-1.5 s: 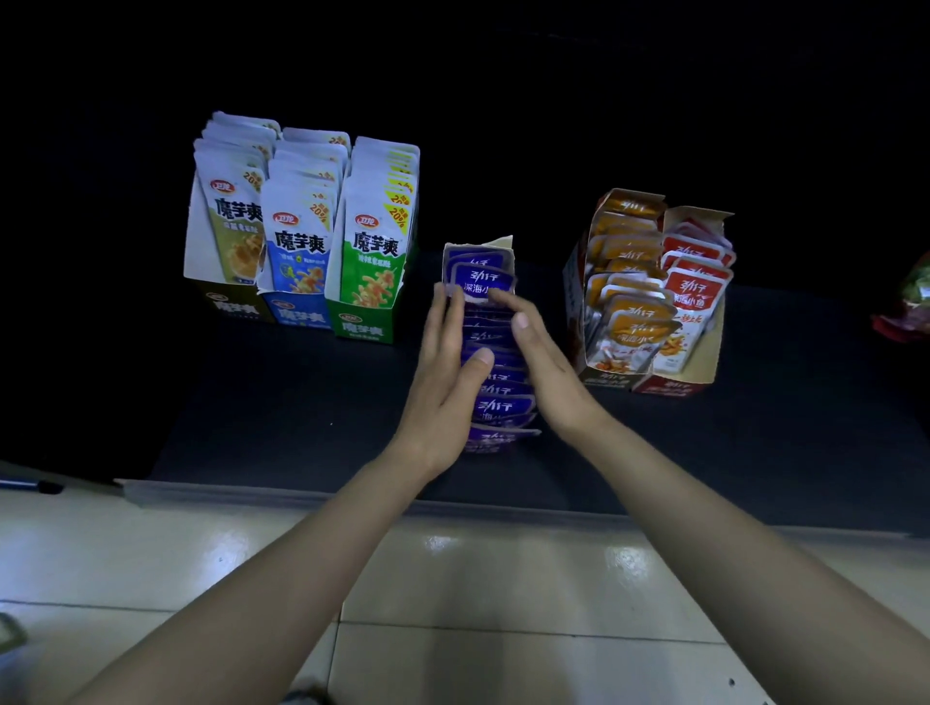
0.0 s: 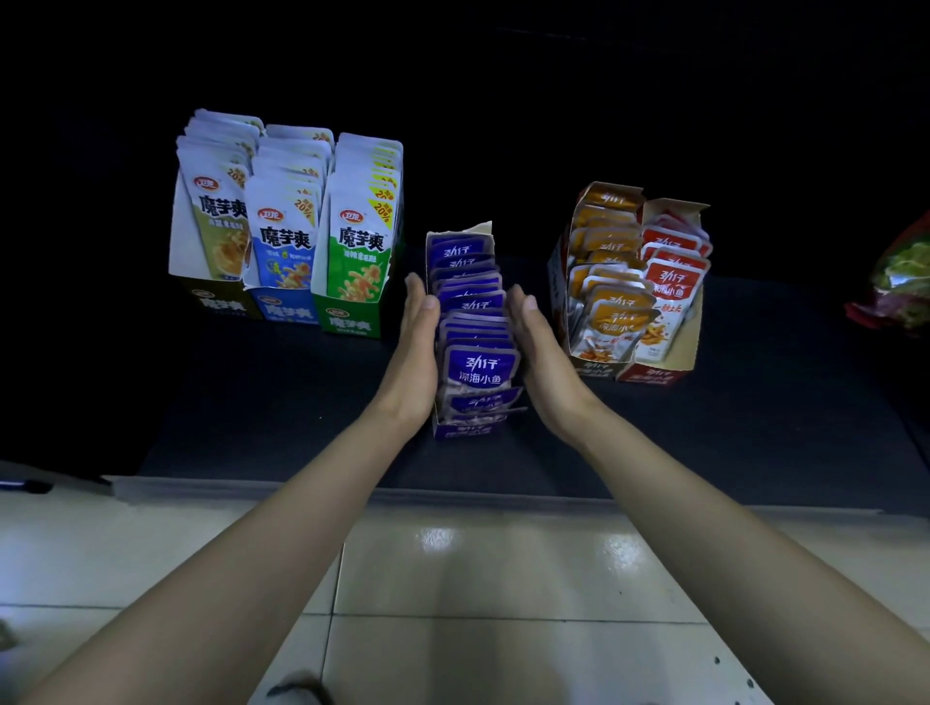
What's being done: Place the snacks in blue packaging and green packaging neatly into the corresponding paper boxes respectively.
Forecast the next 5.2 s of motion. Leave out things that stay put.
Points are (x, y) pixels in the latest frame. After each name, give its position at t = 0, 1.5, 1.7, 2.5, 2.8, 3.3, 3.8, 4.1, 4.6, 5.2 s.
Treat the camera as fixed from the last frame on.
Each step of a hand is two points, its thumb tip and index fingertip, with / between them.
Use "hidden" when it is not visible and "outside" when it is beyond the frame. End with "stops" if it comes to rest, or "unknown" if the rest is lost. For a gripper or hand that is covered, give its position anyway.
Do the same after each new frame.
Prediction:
paper box of blue-purple snack packets: (469, 331) (465, 320) (464, 319) (463, 321) (465, 320) (462, 320) (463, 320) (463, 320) (452, 298) (431, 251)
left hand: (435, 290)/(413, 273) (433, 327)/(417, 296) (424, 333)/(432, 304) (452, 329)/(428, 291) (445, 328)/(435, 295) (452, 324)/(423, 288) (439, 326)/(429, 287) (436, 323)/(432, 287) (414, 306)/(409, 299) (420, 338)/(391, 298)
right hand: (519, 303)/(511, 290) (502, 359)/(506, 312) (501, 353)/(504, 316) (481, 351)/(492, 295) (481, 347)/(496, 300) (482, 345)/(492, 296) (484, 348)/(479, 300) (481, 348)/(488, 296) (432, 352)/(466, 298) (408, 301)/(449, 254)

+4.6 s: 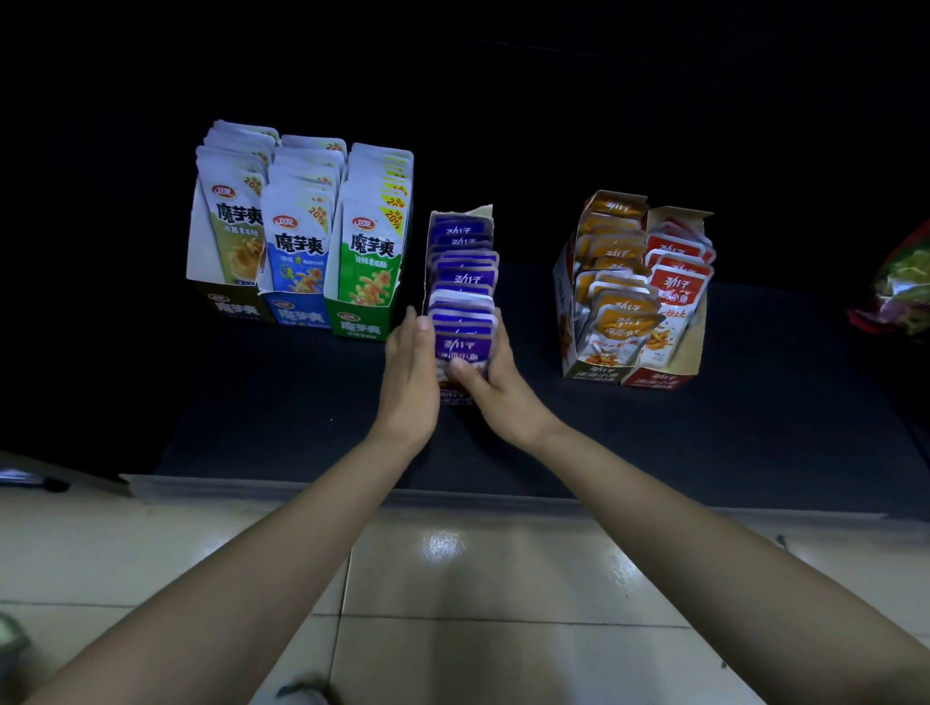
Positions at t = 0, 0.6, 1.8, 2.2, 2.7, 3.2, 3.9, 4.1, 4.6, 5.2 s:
paper box of blue-purple snack packets: (462, 302) (441, 257) stops
paper box of orange snack packets: (609, 286) (609, 286) (583, 326) (557, 366) (557, 359) stops
left hand: (425, 310)/(419, 303) (430, 341)/(401, 303) (535, 437)/(544, 408) (531, 472)/(519, 440) (574, 429)/(508, 336) (570, 417)/(519, 342) (573, 351)/(526, 296) (562, 345)/(521, 290) (560, 328)/(513, 276) (550, 313)/(514, 267)
right hand: (442, 355)/(475, 303) (418, 305)/(458, 260) (594, 413)/(594, 398) (594, 430)/(601, 428) (584, 410)/(610, 343) (588, 391)/(591, 335) (588, 361)/(594, 311) (587, 350)/(597, 300) (588, 330)/(600, 279) (582, 298)/(589, 260)

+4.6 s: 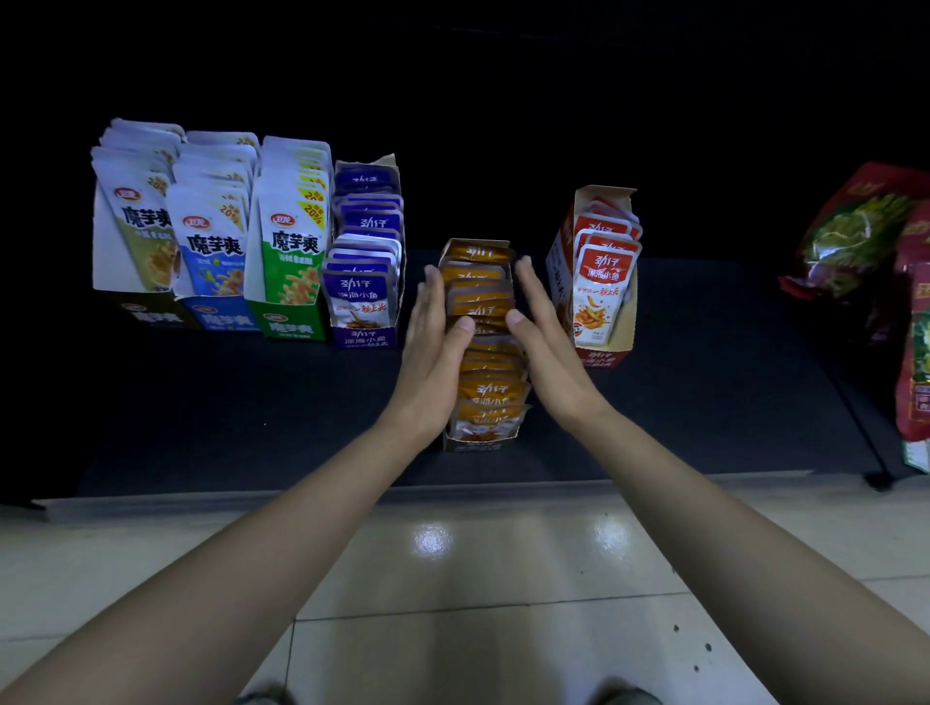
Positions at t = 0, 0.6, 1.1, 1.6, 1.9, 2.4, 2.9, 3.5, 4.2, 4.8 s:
paper box of orange snack packets: (482, 342) (483, 340) (483, 338) (484, 336) (484, 334) (484, 338) (484, 337) (484, 342) (481, 345) (443, 265)
left hand: (475, 313)/(434, 264) (465, 298)/(436, 255) (467, 294)/(448, 247) (462, 291)/(454, 260) (461, 295)/(455, 264) (463, 297)/(457, 263) (465, 295)/(449, 246) (475, 308)/(443, 260) (454, 394)/(436, 350) (438, 346)/(431, 321)
right hand: (506, 313)/(521, 262) (503, 282)/(509, 243) (506, 255)/(505, 240) (498, 252)/(495, 240) (490, 246)/(492, 241) (490, 258)/(482, 258) (487, 258)/(486, 254) (502, 304)/(509, 252) (498, 482)/(516, 354) (447, 347)/(474, 289)

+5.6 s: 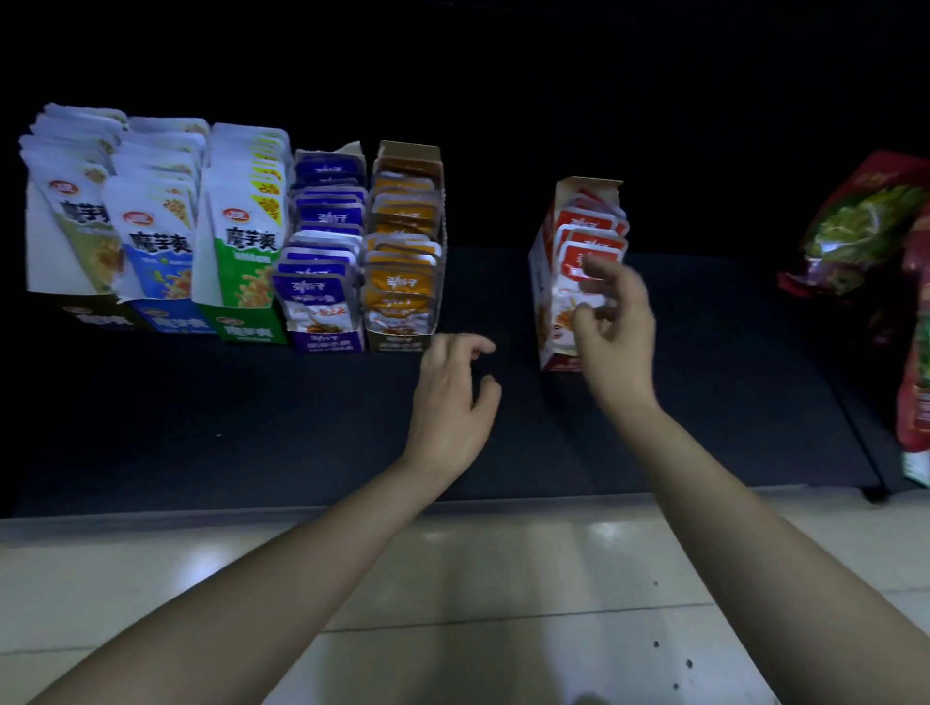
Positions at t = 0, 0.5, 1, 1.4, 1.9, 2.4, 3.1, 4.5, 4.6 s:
paper box of red snack packets: (578, 273) (566, 293) (552, 362) (546, 359) (547, 358) (550, 349) (547, 346) (538, 337) (536, 335)
left hand: (484, 374)/(488, 343) (552, 356)/(536, 324) (532, 368)/(504, 305) (530, 351)/(520, 294) (536, 344)/(529, 329) (538, 356)/(520, 283) (534, 363)/(519, 309) (545, 347)/(501, 257) (527, 347)/(500, 255)
right hand: (583, 308)/(592, 261) (581, 357)/(589, 314) (571, 367)/(600, 308) (572, 356)/(585, 313) (565, 353)/(576, 336) (562, 360)/(574, 326) (564, 299)/(569, 282) (538, 342)/(570, 254) (526, 366)/(571, 260)

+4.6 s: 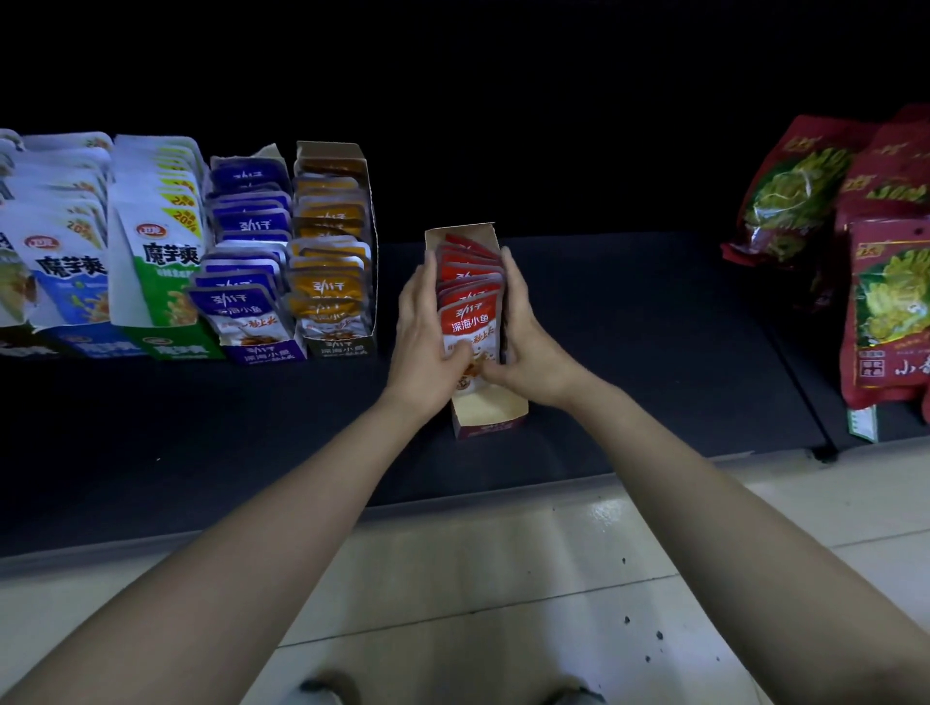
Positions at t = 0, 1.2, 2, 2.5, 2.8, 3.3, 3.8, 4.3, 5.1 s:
paper box of red snack packets: (474, 329) (474, 321) (474, 317) (474, 316) (473, 314) (472, 311) stops
left hand: (468, 341)/(429, 250) (443, 328)/(422, 251) (447, 319)/(422, 247) (473, 305)/(453, 231) (474, 339)/(448, 238) (470, 325)/(420, 224) (462, 326)/(419, 228) (465, 324)/(414, 225) (460, 333)/(428, 239)
right hand: (468, 360)/(503, 249) (470, 323)/(483, 229) (486, 276)/(491, 217) (492, 237)/(485, 228) (477, 254)/(466, 250) (474, 241)/(457, 238) (502, 252)/(499, 226) (491, 256)/(498, 214) (500, 319)/(513, 316)

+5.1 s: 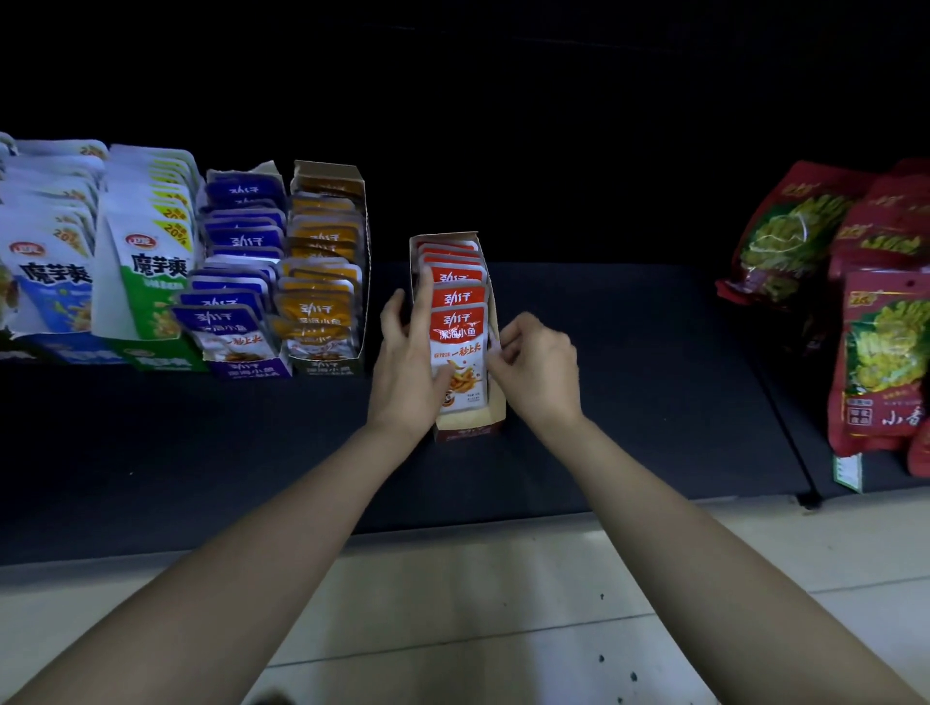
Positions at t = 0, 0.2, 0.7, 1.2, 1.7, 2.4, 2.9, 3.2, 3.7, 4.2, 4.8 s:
paper box of red snack packets: (456, 334) (456, 329) (456, 326) (456, 329) (456, 326) (453, 324) (455, 323) (456, 311) stops
single red and white snack packet: (490, 345) (493, 330) (551, 304) (463, 327) (461, 349) (455, 363) (455, 334) (456, 335) (458, 336) (457, 338) (459, 353)
left hand: (447, 359)/(420, 267) (443, 354)/(419, 263) (446, 353)/(415, 268) (457, 326)/(434, 321) (449, 377)/(405, 298) (429, 368)/(402, 297) (427, 369)/(406, 297) (433, 368)/(414, 285) (444, 349)/(423, 269) (440, 355)/(424, 269) (449, 361)/(419, 271)
right hand: (489, 348)/(502, 346) (505, 320)/(508, 337) (594, 320)/(610, 290) (480, 344)/(489, 332) (477, 361)/(498, 345) (463, 368)/(480, 280) (453, 336)/(483, 272) (456, 331)/(476, 270) (456, 338)/(470, 245) (463, 338)/(461, 260) (457, 354)/(461, 252)

